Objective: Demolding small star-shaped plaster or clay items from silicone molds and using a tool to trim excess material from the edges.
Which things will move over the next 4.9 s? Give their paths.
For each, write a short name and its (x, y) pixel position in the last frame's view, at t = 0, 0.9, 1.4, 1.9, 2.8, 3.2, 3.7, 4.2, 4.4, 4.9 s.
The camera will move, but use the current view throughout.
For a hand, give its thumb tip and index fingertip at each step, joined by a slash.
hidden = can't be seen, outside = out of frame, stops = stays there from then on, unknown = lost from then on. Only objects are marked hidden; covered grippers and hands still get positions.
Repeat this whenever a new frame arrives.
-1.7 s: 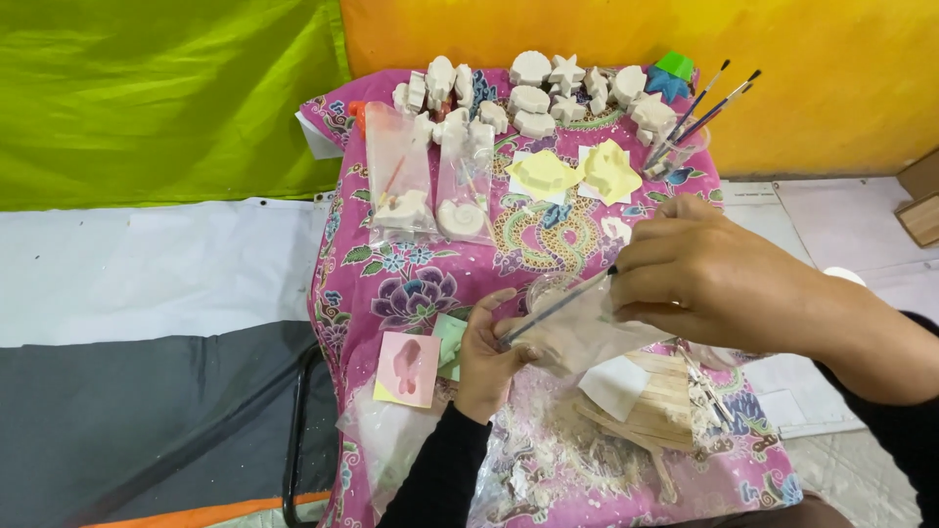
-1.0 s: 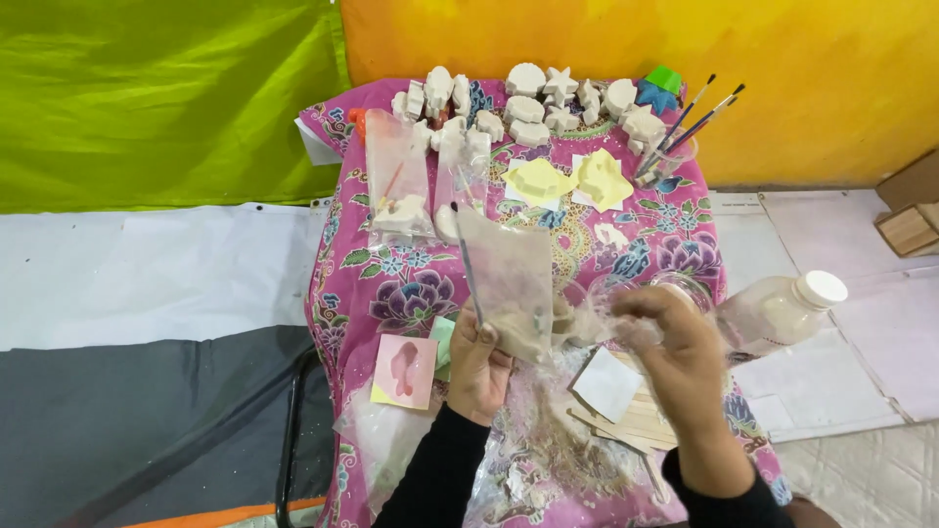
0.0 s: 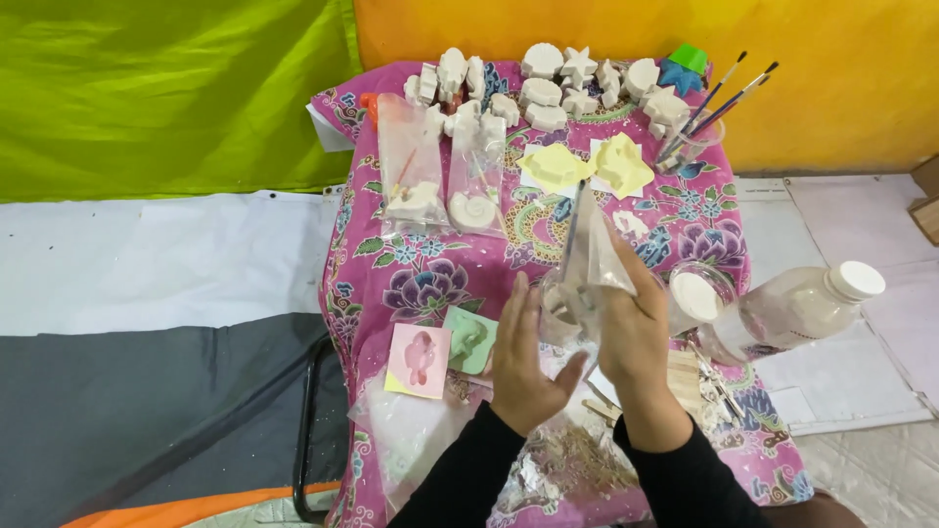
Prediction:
clear plastic bag with plaster figure and blue paintbrush: (584, 271) (556, 295) (551, 135) (480, 163) (456, 179) (466, 226) (497, 218) (479, 156) (474, 159) (473, 164)
left hand: (585, 345)/(535, 289) (567, 355)/(563, 324) (462, 294)/(466, 267) (444, 288)/(446, 268) (486, 287)/(452, 261) (479, 293)/(456, 263) (482, 288)/(479, 273) (462, 277)/(467, 261) stops
right hand: (601, 286)/(599, 237) (589, 303)/(573, 281) (552, 125)/(547, 126) (488, 138)/(487, 146) (463, 165)/(450, 171) (487, 225)/(476, 202) (489, 227)/(480, 231) (478, 144)/(475, 156) (475, 151)/(474, 165) (477, 175)/(493, 127)

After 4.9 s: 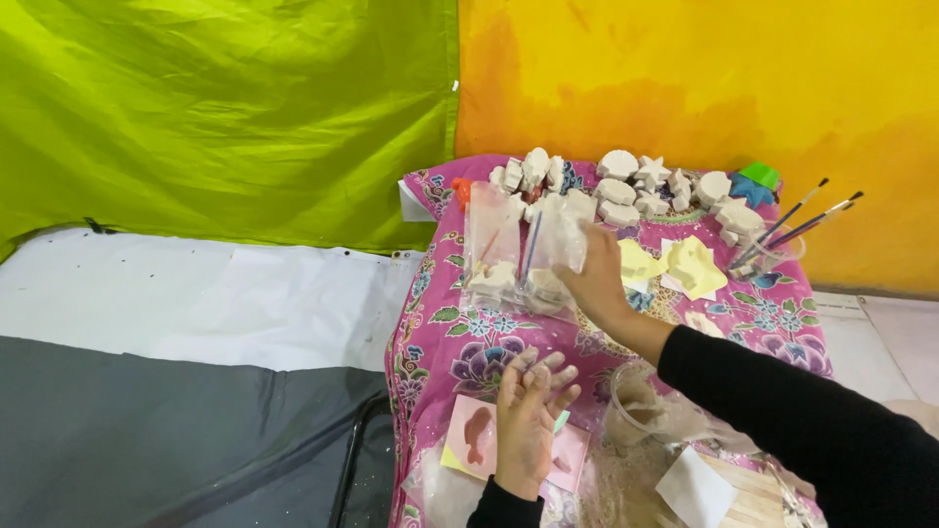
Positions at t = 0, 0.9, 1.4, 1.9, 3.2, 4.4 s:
yellow silicone mold: (694, 265) (687, 262) (683, 260) (688, 265) (700, 279) outside
white paper square: (673, 279) (673, 279) (673, 279) (673, 278) (736, 259) outside
left hand: (542, 367)/(534, 348) (552, 377)/(534, 353) (549, 374)/(533, 353) (551, 375)/(536, 353) (563, 379)/(552, 355) (657, 463)/(678, 493)
right hand: (555, 266)/(574, 225) (667, 265)/(646, 233) (711, 299)/(685, 255) (717, 292)/(699, 270) (775, 271)/(760, 262) outside/(692, 502)

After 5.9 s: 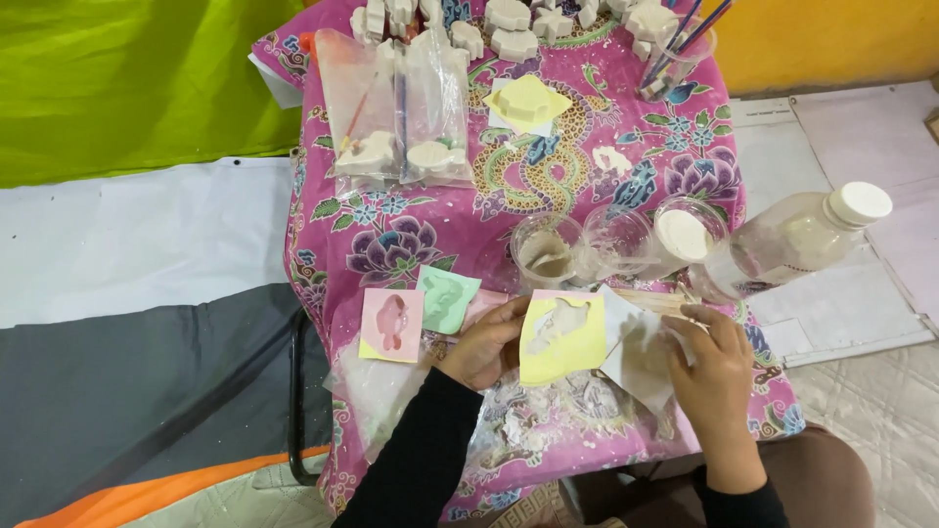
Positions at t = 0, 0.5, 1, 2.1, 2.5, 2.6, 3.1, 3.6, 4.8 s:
yellow silicone mold: (562, 339) (552, 358) (553, 351) (561, 315) (555, 304) (553, 303) (562, 358) (565, 362) (580, 335)
white paper square: (641, 359) (661, 354) (661, 354) (661, 354) (661, 354) (661, 354) (637, 362) (666, 341) (666, 341)
white plaster figure: (559, 324) (554, 348) (554, 343) (553, 315) (552, 305) (549, 303) (557, 348) (567, 352) (580, 322)
left hand: (539, 320)/(550, 297) (550, 330)/(567, 311) (550, 326)/(563, 306) (552, 339)/(549, 307) (540, 327)/(538, 284) (536, 324)/(535, 280) (540, 343)/(554, 319) (541, 323)/(552, 331) (537, 321)/(532, 323)
right hand: (666, 335)/(667, 318) (558, 328)/(554, 334) (566, 327)/(568, 325) (564, 341)/(563, 347) (560, 345)/(567, 349) (566, 352)/(574, 356) (654, 339)/(644, 329) (612, 341)/(601, 328) (633, 331)/(632, 343)

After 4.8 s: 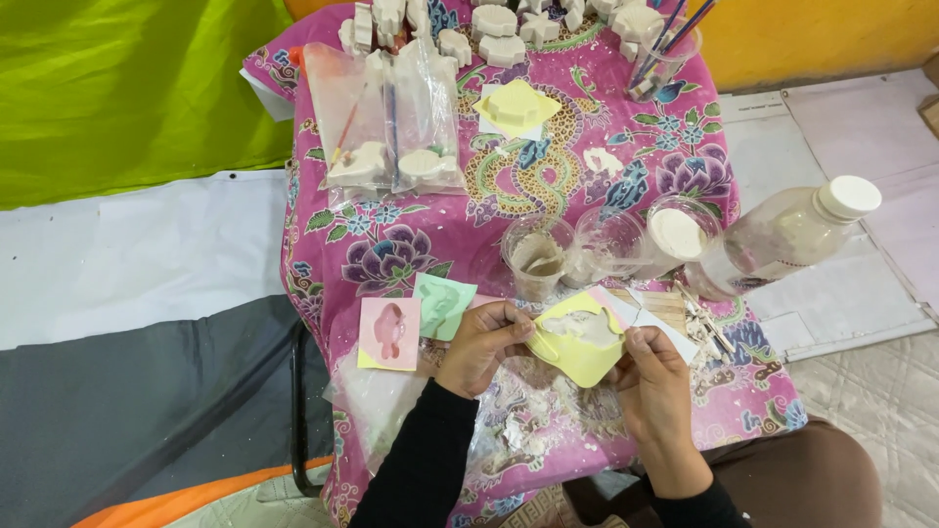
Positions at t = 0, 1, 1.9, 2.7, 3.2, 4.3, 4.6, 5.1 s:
yellow silicone mold: (578, 339) (576, 343) (569, 345) (558, 347) (560, 340) (569, 378) (570, 381) (564, 374)
white plaster figure: (578, 326) (576, 331) (571, 336) (561, 341) (560, 325) (566, 368) stops
left hand: (534, 326)/(529, 328) (532, 328)/(524, 331) (525, 320)/(517, 326) (521, 312)/(517, 318) (512, 306)/(531, 311) (566, 376)/(573, 346) (567, 383)/(574, 351) (569, 379)/(571, 341)
right hand: (632, 333)/(631, 345) (628, 334)/(627, 348) (621, 340)/(620, 345) (605, 345)/(604, 356) (610, 337)/(605, 347) (596, 343)/(592, 349) (591, 341)/(586, 350) (583, 339)/(579, 343)

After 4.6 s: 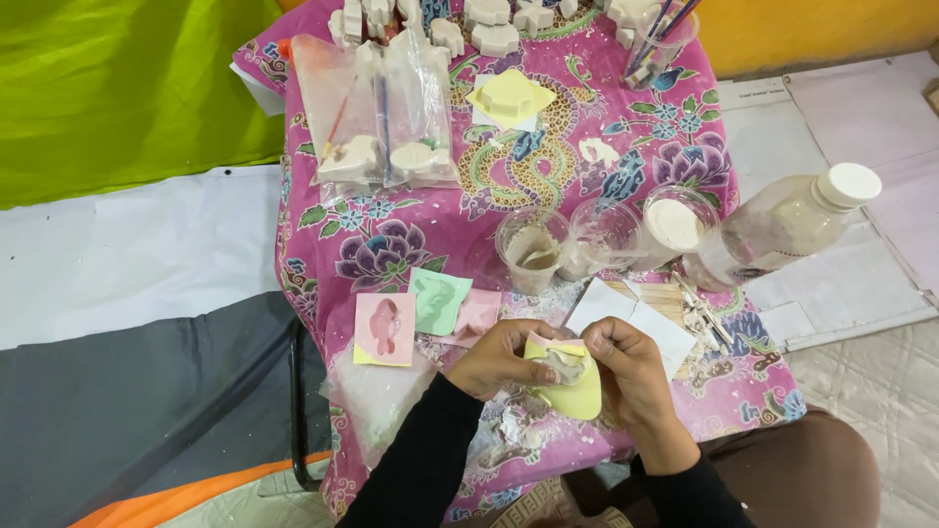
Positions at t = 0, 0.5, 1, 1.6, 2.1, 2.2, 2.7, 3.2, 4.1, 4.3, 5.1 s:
yellow silicone mold: (566, 375) (561, 369) (561, 361) (557, 350) (543, 338) (538, 334) (558, 320) (553, 327) (540, 367) (538, 367) (543, 355)
white plaster figure: (560, 367) (558, 361) (549, 352) (550, 353) (554, 346) (551, 349) (563, 346) (562, 348) (555, 339) (553, 335) (556, 325)
left hand: (563, 378)/(570, 345) (565, 373)/(567, 335) (543, 321)/(544, 326) (541, 315)/(530, 330) (530, 308)/(524, 325) (526, 305)/(522, 324) (541, 319)/(534, 330) (537, 312)/(533, 324) (531, 307)/(532, 324) (529, 305)/(534, 317) (553, 352)/(535, 301)
right hand: (587, 334)/(583, 344) (580, 332)/(576, 337) (591, 340)/(580, 327) (561, 352)/(576, 313) (562, 352)/(564, 313) (567, 352)/(559, 322) (589, 350)/(581, 332) (587, 353)/(583, 330) (573, 354)/(575, 328) (570, 352)/(577, 320) (570, 342)/(570, 314)

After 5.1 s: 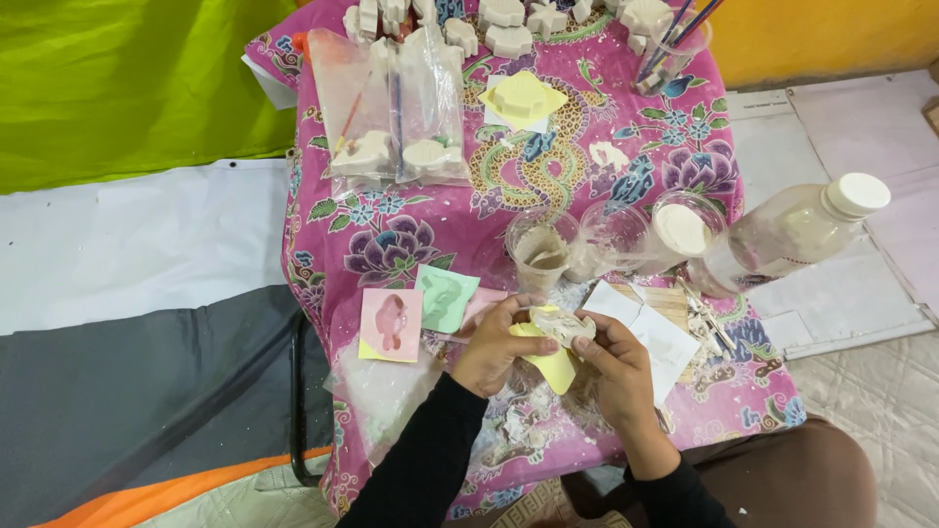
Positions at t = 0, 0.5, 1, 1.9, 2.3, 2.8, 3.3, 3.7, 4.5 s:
white plaster figure: (563, 326) (562, 330) (580, 321) (591, 325) (594, 333) (559, 325) (536, 306) (541, 315) (557, 346)
thin wooden stick: hidden hidden hidden hidden hidden hidden hidden (658, 328) (610, 339)
left hand: (560, 351)/(542, 301) (556, 353)/(548, 306) (557, 367)/(552, 313) (550, 333)/(525, 301) (534, 316)/(546, 301) (553, 324)/(564, 307) (513, 295)/(533, 290) (519, 313)/(531, 304) (547, 347)/(559, 302)
right hand: (576, 343)/(577, 315) (579, 342)/(581, 315) (600, 334)/(598, 308) (616, 330)/(615, 303) (592, 346)/(604, 312) (565, 324)/(567, 299) (592, 362)/(591, 347) (705, 348)/(683, 320) (616, 367)/(607, 329)

